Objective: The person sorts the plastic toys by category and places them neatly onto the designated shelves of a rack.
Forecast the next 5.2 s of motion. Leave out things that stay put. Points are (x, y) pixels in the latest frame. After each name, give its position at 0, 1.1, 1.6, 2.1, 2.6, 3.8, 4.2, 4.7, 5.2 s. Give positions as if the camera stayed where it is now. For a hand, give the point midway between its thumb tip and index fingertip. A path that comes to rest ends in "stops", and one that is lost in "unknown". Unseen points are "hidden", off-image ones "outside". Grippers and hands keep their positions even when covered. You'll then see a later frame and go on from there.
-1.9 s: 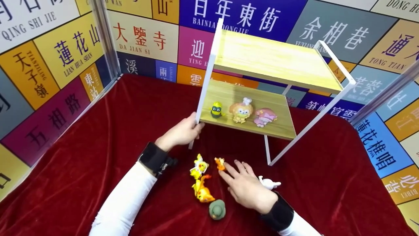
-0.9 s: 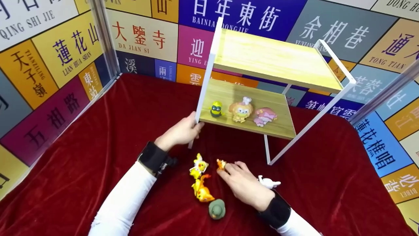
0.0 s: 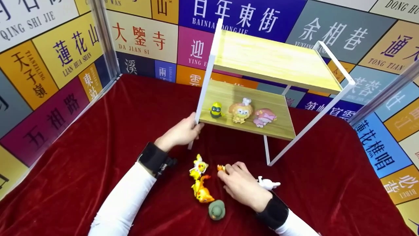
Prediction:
small orange tiger figurine: (221, 168) (221, 181) (230, 178) (245, 168) (254, 156) (261, 158) (257, 159) (265, 158) (266, 153)
right hand: (227, 179) (225, 179) (232, 175) (240, 170) (254, 158) (253, 157) (258, 156) (259, 156) (263, 150)

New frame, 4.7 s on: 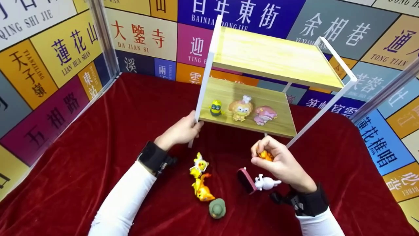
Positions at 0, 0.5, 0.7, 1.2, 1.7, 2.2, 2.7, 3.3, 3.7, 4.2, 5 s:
small orange tiger figurine: (265, 156) (267, 151) (267, 146) (285, 137) (267, 194) (267, 194) (272, 211) (278, 158) (286, 130) (296, 118) (290, 117)
right hand: (260, 154) (264, 148) (265, 143) (292, 126) (280, 138) (285, 212) (275, 212) (276, 156) (288, 127) (300, 111) (294, 111)

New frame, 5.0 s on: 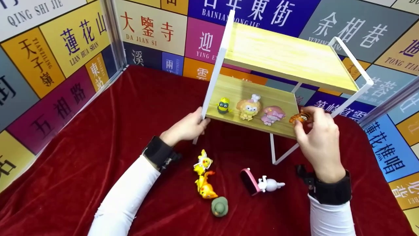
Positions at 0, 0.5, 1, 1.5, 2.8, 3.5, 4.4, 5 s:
small orange tiger figurine: (300, 119) (290, 122) stops
green rubber duck: (219, 206) (219, 206) (219, 206) (219, 206) (218, 208) (227, 202) (267, 123) (284, 70)
right hand: (304, 112) (296, 115) (296, 115) (294, 117) (226, 207) (234, 204) (264, 123) (290, 64)

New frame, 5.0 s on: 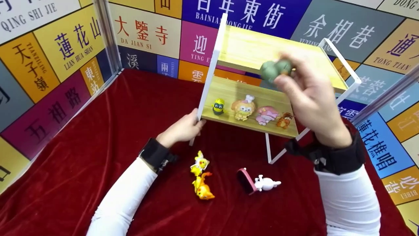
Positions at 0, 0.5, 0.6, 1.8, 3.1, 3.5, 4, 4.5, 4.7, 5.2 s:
green rubber duck: (275, 70) (270, 47) (261, 46) (237, 47) stops
right hand: (280, 64) (277, 39) (266, 38) (241, 42) (246, 146) (216, 171) (204, 191) (206, 192) stops

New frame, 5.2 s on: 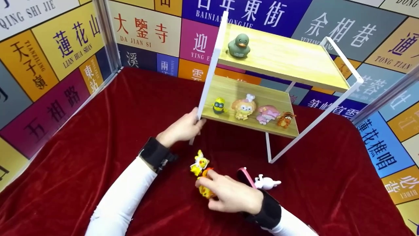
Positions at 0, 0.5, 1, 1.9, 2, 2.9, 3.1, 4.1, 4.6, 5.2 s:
Pikachu figurine in orange hood: (206, 187) (225, 165) (241, 156) (247, 154) (246, 155) (238, 155) (240, 153) (245, 147) (267, 135) (301, 53)
right hand: (209, 190) (222, 164) (235, 153) (248, 150) (247, 152) (241, 155) (241, 150) (246, 142) (268, 129) (303, 51)

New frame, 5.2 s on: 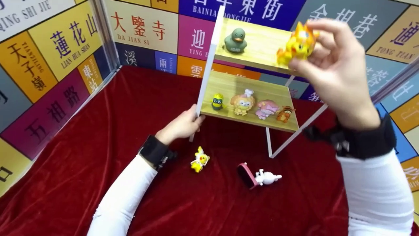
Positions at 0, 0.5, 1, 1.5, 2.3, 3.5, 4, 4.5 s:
Pikachu figurine in orange hood: (299, 46) (278, 40) (270, 41) stops
right hand: (300, 44) (280, 36) (274, 37) (273, 34) (305, 85) (208, 168) stops

